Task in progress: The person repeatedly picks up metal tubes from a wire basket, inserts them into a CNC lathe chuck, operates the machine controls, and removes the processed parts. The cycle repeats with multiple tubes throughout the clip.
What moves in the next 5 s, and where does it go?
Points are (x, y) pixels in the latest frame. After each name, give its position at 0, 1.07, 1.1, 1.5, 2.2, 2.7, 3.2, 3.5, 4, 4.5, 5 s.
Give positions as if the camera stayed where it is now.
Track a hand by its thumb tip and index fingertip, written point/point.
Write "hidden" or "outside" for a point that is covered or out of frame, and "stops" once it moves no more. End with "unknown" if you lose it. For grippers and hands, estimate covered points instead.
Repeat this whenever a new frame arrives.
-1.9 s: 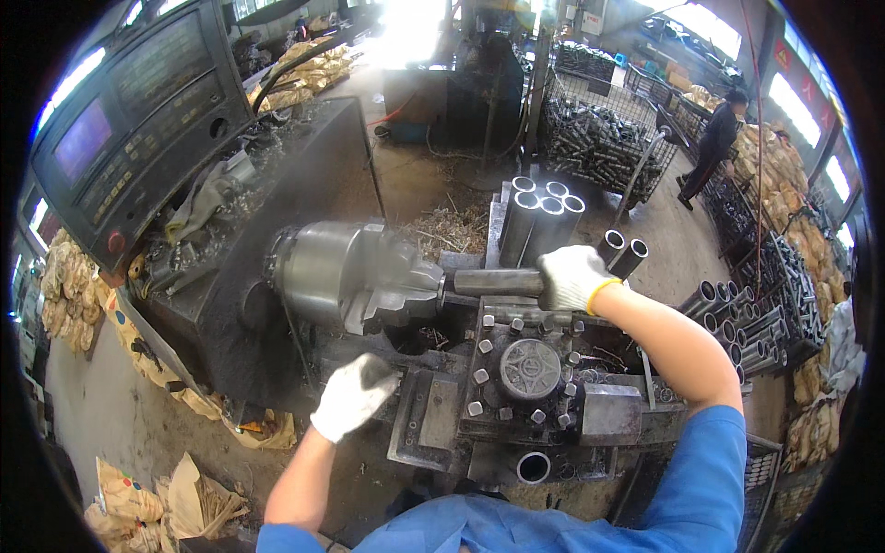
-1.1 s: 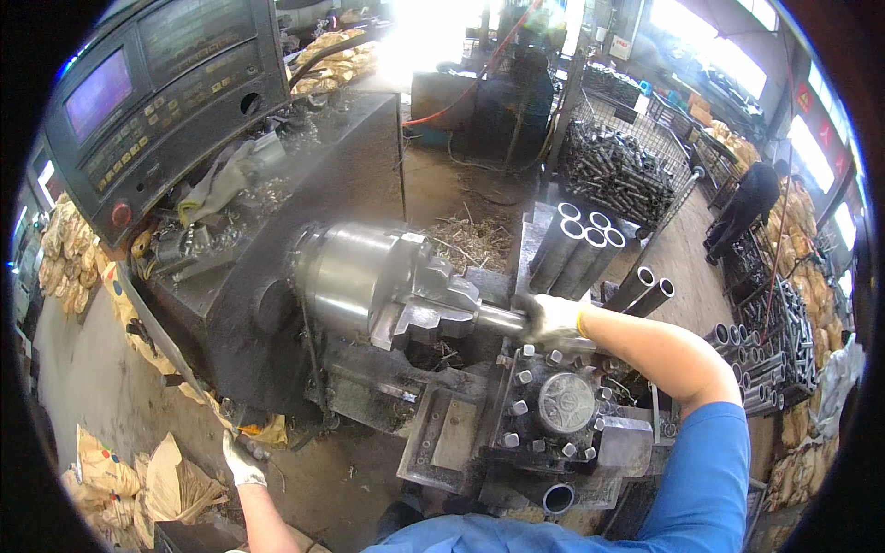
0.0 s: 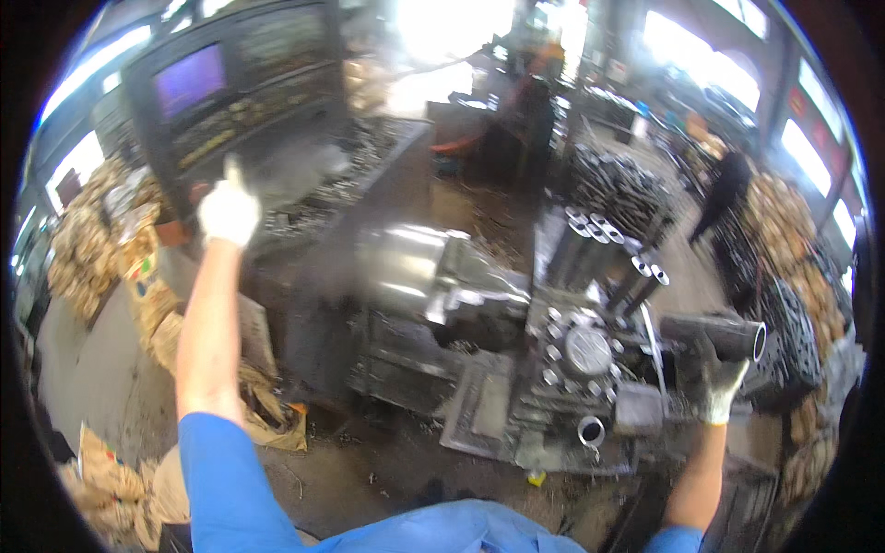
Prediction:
steel tube: (712, 336) outside outside hidden hidden hidden hidden hidden hidden hidden hidden
left hand: (241, 190)/(224, 158) outside outside outside unknown
right hand: (693, 334)/(712, 313) outside outside unknown

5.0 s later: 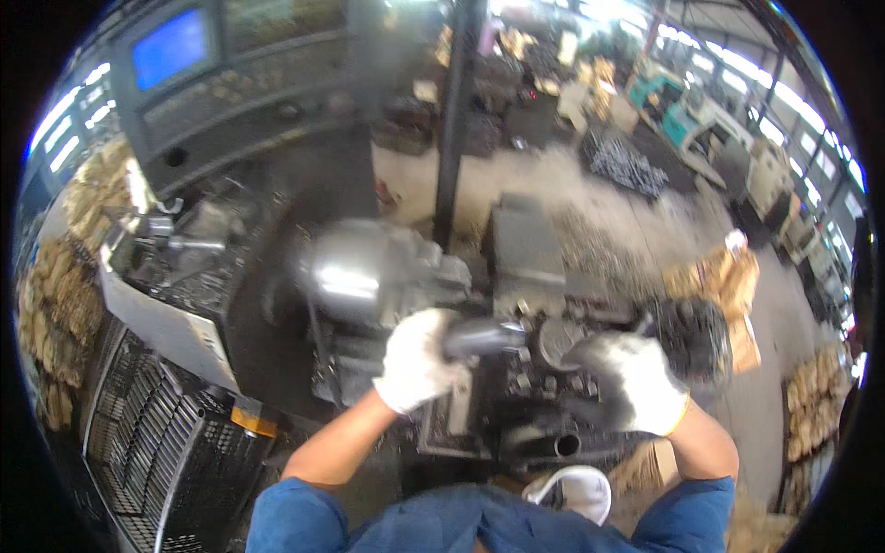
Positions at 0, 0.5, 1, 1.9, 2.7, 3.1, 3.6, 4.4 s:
steel tube: (550, 447) (603, 414) (511, 294) (488, 288) (488, 288) (488, 288) hidden hidden
steel tube: (477, 337) (488, 412) (490, 406) (490, 406) (490, 406) (493, 401) (598, 545) outside
metal plug gauge: hidden hidden hidden hidden (694, 436) (574, 527) outside outside
left hand: (465, 351)/(463, 323) (488, 428)/(480, 400) (280, 434)/(288, 432) (239, 425)/(222, 416) (356, 229)/(341, 198) (506, 420)/(491, 387) (623, 514)/(614, 529) outside
right hand: (568, 402)/(567, 361) (632, 424)/(622, 378) (548, 308)/(552, 295) (627, 303)/(635, 291) (679, 448)/(677, 441) (566, 532)/(574, 527) outside outside

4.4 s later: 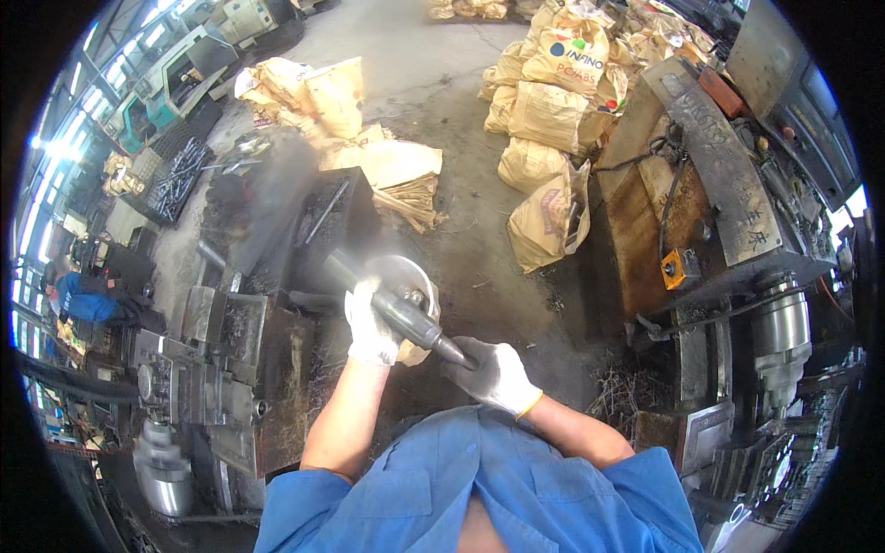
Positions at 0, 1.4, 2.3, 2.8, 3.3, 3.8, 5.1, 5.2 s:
steel tube: (384, 300) (421, 279) (414, 279) (427, 310) (402, 308) (419, 310) (410, 266) (324, 264)
metal plug gauge: (456, 354) (479, 355) (473, 345) (469, 355) (479, 327) (486, 345) (494, 341) (533, 361)
left hand: (374, 273)/(383, 278) (401, 250)/(416, 270) (407, 252)/(418, 265) (398, 278)/(402, 275) (403, 309)/(398, 297) (429, 316)/(429, 307) (409, 239)/(410, 247) (352, 235)/(356, 244)
right hand: (444, 369)/(445, 344) (467, 369)/(466, 356) (465, 363)/(466, 344) (482, 388)/(478, 370) (495, 346)/(492, 321) (490, 357)/(492, 342) (506, 359)/(506, 337) (539, 372)/(539, 355)

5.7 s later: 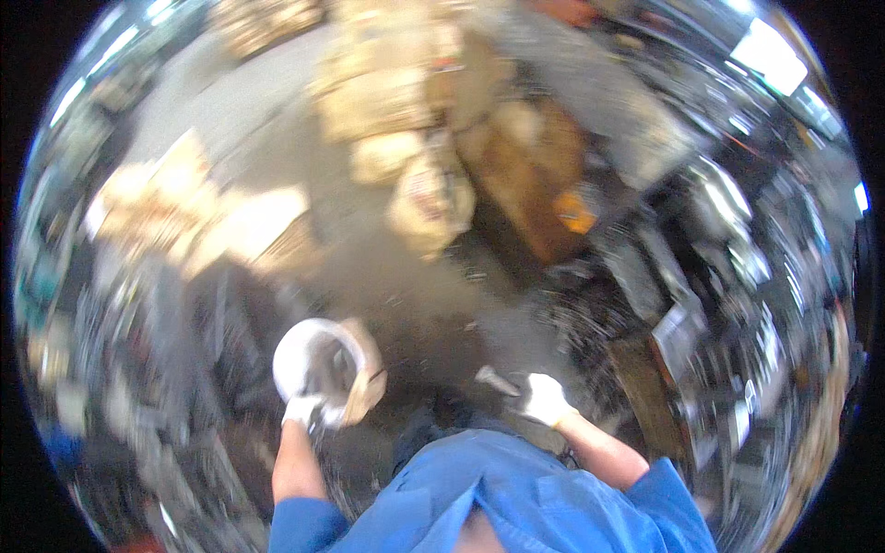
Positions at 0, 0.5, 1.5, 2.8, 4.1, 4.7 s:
metal plug gauge: (498, 383) (675, 414) (795, 348) (729, 288) hidden hidden
left hand: (316, 394)/(316, 393) (430, 355)/(424, 348) (769, 246)/(776, 226) (725, 275)/(729, 270) (767, 233)/(777, 220) (713, 12)/outside
right hand: (503, 402)/(504, 383) (661, 437)/(680, 403) (788, 360)/(794, 341) (729, 301)/(726, 295) (768, 372)/(778, 360) (761, 348)/(774, 332)

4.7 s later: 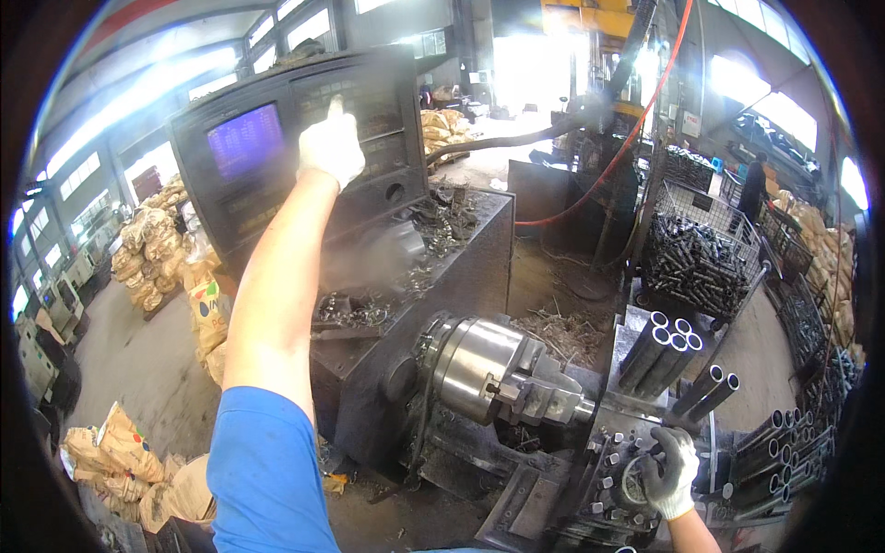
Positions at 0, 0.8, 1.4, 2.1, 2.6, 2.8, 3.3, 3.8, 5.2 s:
steel tube: (584, 411) (584, 411) (584, 411) (584, 411) (584, 411) (584, 411) (579, 405) (576, 401) (634, 427)
left hand: (348, 145)/(343, 128) (385, 148)/(378, 135) (381, 128)/(374, 114) (406, 119)/(397, 105) (400, 116)/(388, 103) (431, 126)/(423, 111) (570, 432)/(587, 401) (553, 442)/(567, 420) (493, 372)/(509, 329)
right hand: (650, 462)/(659, 434) (649, 464)/(656, 440) (650, 465)/(656, 441) (652, 460)/(658, 440) (648, 454)/(653, 439) (651, 463)/(656, 442) (593, 424)/(588, 401) (583, 423)/(586, 413) (657, 418)/(655, 407)

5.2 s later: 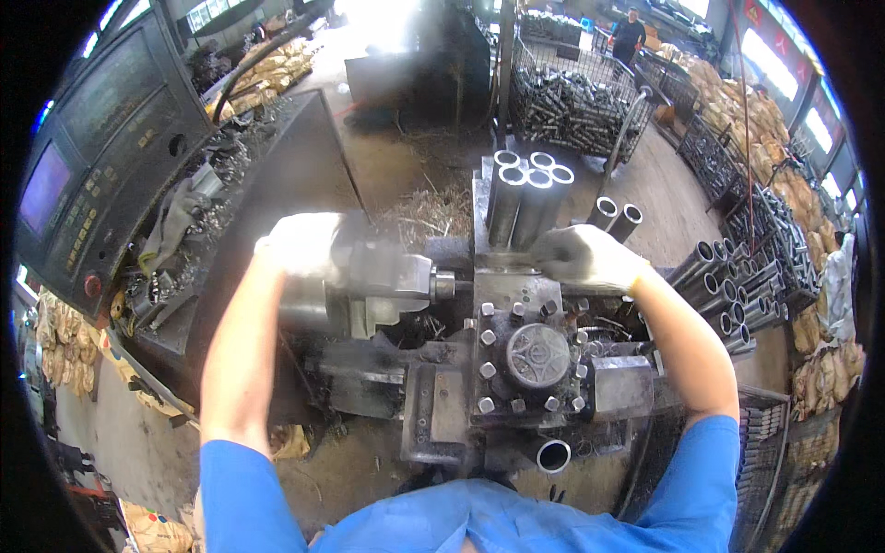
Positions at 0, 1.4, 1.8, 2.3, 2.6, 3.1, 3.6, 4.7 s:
steel tube: (442, 285) (442, 285) (442, 285) (442, 285) (442, 285) (442, 285) (442, 285) (467, 477)
steel tube: (539, 455) (539, 455) (526, 447) (572, 267) (489, 261) (480, 290) (457, 284) (457, 284)
left hand: (336, 280)/(340, 228) (368, 319)/(346, 288) (366, 323)/(358, 293) (366, 435)/(360, 427) (334, 441)/(328, 430) (241, 452)/(257, 451) (250, 451)/(261, 453) (485, 527)/(484, 469)
right hand: (544, 273)/(539, 261) (612, 389)/(606, 357) (531, 470)/(543, 425) (609, 295)/(616, 247) (544, 271)/(551, 255) (511, 314)/(520, 291) (500, 295)/(486, 261) (487, 529)/(488, 489)

